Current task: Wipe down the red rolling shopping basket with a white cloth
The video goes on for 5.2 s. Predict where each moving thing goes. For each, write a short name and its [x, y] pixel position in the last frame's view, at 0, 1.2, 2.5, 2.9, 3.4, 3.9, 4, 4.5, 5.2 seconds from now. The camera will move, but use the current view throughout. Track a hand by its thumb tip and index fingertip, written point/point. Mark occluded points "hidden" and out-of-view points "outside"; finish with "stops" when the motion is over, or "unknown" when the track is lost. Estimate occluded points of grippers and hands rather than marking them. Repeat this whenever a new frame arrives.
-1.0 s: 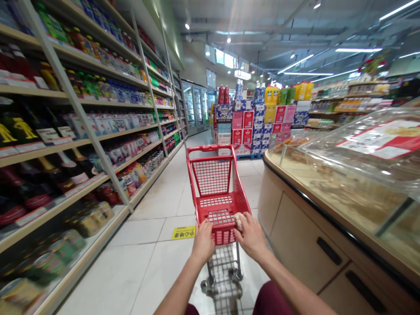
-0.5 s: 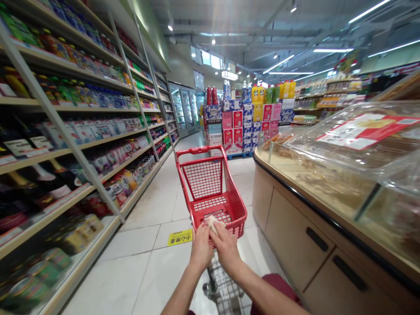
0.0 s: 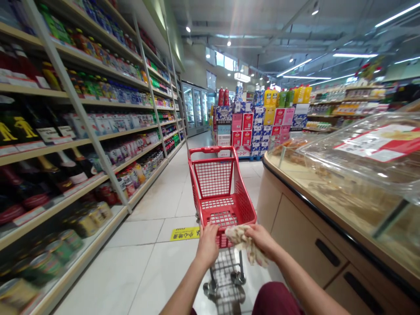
white cloth: [244, 242] [226, 221] [241, 221] [250, 214] [257, 215] [234, 221] [230, 222] [255, 215] [238, 222]
left hand: [212, 243]/[219, 227] [214, 240]/[221, 225] [214, 240]/[221, 226] [214, 242]/[220, 226] [213, 242]/[220, 226] [216, 244]/[221, 226] [215, 245]/[222, 227] [214, 248]/[221, 227] [214, 251]/[221, 229]
right hand: [249, 226]/[244, 226] [233, 230]/[224, 222] [244, 234]/[237, 223] [255, 223]/[245, 215] [251, 228]/[243, 216] [242, 233]/[235, 221] [241, 234]/[233, 223] [253, 230]/[244, 218] [245, 236]/[238, 224]

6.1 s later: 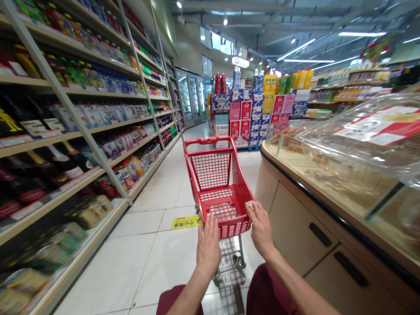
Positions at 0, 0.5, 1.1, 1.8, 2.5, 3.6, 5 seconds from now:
red rolling shopping basket: [218, 192] [218, 192] [218, 191] [219, 192] [218, 191] [220, 191] [211, 199]
white cloth: [250, 206] [233, 213] [251, 205] [251, 206] [244, 207] [236, 209] [262, 208]
left hand: [211, 242]/[217, 219] [213, 242]/[218, 219] [212, 241]/[217, 219] [215, 240]/[218, 220] [216, 238]/[219, 219] [215, 237]/[219, 217] [212, 215]/[216, 200]
right hand: [248, 222]/[239, 209] [241, 227]/[232, 214] [248, 222]/[240, 209] [250, 222]/[241, 210] [247, 223]/[239, 210] [243, 224]/[235, 212] [267, 221]/[258, 206]

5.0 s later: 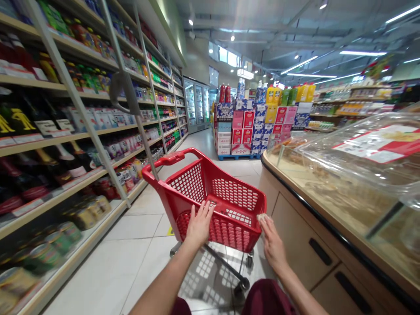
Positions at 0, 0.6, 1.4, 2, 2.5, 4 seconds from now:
red rolling shopping basket: [210, 206] [199, 209] [205, 208] [212, 206] [212, 206] [206, 202]
white cloth: [261, 218] [231, 208] [238, 208] [257, 203] [219, 202] [262, 203]
left hand: [210, 223]/[215, 207] [198, 222]/[205, 211] [204, 226]/[206, 208] [188, 222]/[191, 204] [179, 223]/[184, 205] [209, 225]/[211, 208]
right hand: [266, 232]/[258, 216] [239, 219]/[231, 208] [248, 221]/[240, 209] [249, 217]/[242, 202] [220, 215]/[211, 200] [256, 217]/[249, 202]

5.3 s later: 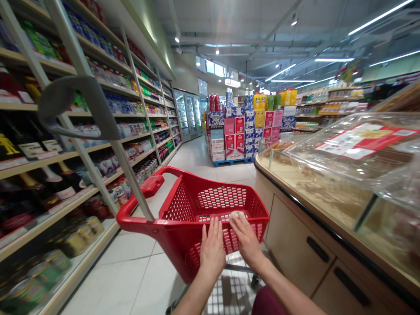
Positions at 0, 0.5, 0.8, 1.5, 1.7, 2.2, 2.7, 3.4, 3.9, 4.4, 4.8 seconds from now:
red rolling shopping basket: [205, 217] [206, 217] [207, 217] [212, 217] [210, 220] [213, 218] [213, 229] [213, 220] stops
white cloth: [236, 216] [250, 213] [240, 217] [242, 214] [252, 210] [197, 219] [158, 183] [176, 221] [175, 219] [180, 226] [189, 215]
left hand: [222, 243]/[222, 221] [223, 244]/[223, 223] [222, 245]/[223, 223] [218, 243]/[220, 219] [166, 230]/[157, 210] [158, 237]/[164, 213] [162, 237]/[167, 213] [155, 238]/[165, 213] [154, 238]/[164, 214] [153, 238]/[163, 214] [172, 233]/[177, 211]
right hand: [248, 229]/[237, 216] [252, 227]/[244, 214] [248, 230]/[240, 218] [250, 227]/[240, 215] [253, 224]/[246, 209] [201, 231]/[187, 224] [169, 199]/[150, 194] [183, 243]/[171, 236] [181, 241]/[169, 233] [185, 247]/[173, 239] [196, 225]/[187, 214]

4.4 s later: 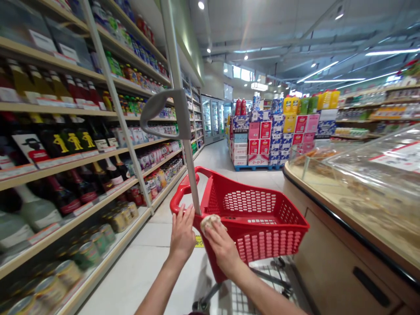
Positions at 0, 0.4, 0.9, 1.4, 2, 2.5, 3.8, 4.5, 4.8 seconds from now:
red rolling shopping basket: [243, 222] [243, 221] [239, 216] [235, 214] [233, 215] [234, 214] [233, 215] [235, 216] [237, 216]
white cloth: [210, 222] [218, 213] [249, 214] [293, 219] [274, 222] [301, 224] [270, 222] [288, 223] [283, 221]
left hand: [187, 229]/[195, 209] [203, 227]/[208, 208] [219, 234]/[224, 215] [240, 238]/[242, 220] [239, 240]/[241, 221] [240, 242]/[241, 222] [242, 243]/[243, 224] stops
right hand: [214, 243]/[204, 233] [224, 224]/[217, 212] [259, 229]/[246, 214] [284, 231]/[274, 216] [284, 237]/[274, 222] [292, 237]/[283, 221] [279, 240]/[268, 223] [285, 239]/[275, 221] [282, 237]/[271, 220]

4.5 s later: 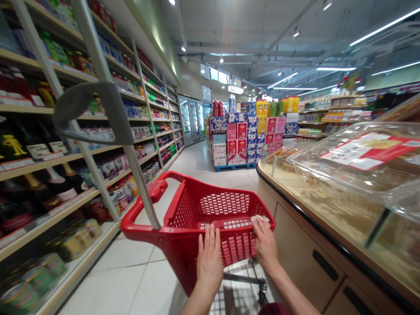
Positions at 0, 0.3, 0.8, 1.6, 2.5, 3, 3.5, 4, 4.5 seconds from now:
red rolling shopping basket: [209, 222] [210, 222] [210, 222] [213, 220] [210, 221] [215, 214] [216, 215] [220, 216] [219, 215]
white cloth: [259, 220] [255, 219] [254, 220] [241, 216] [211, 212] [208, 214] [221, 177] [242, 211] [244, 202]
left hand: [217, 250]/[218, 229] [218, 251]/[219, 229] [220, 251]/[220, 229] [217, 251]/[215, 227] [170, 242]/[173, 219] [179, 229]/[178, 214] [208, 234]/[207, 225] [202, 216]/[197, 203] [199, 218]/[199, 204]
right hand: [256, 237]/[247, 221] [254, 236]/[244, 220] [253, 235]/[244, 219] [243, 232]/[232, 217] [210, 226]/[200, 212] [212, 236]/[204, 222] [226, 201]/[214, 189] [248, 222]/[239, 210] [240, 217]/[230, 203]

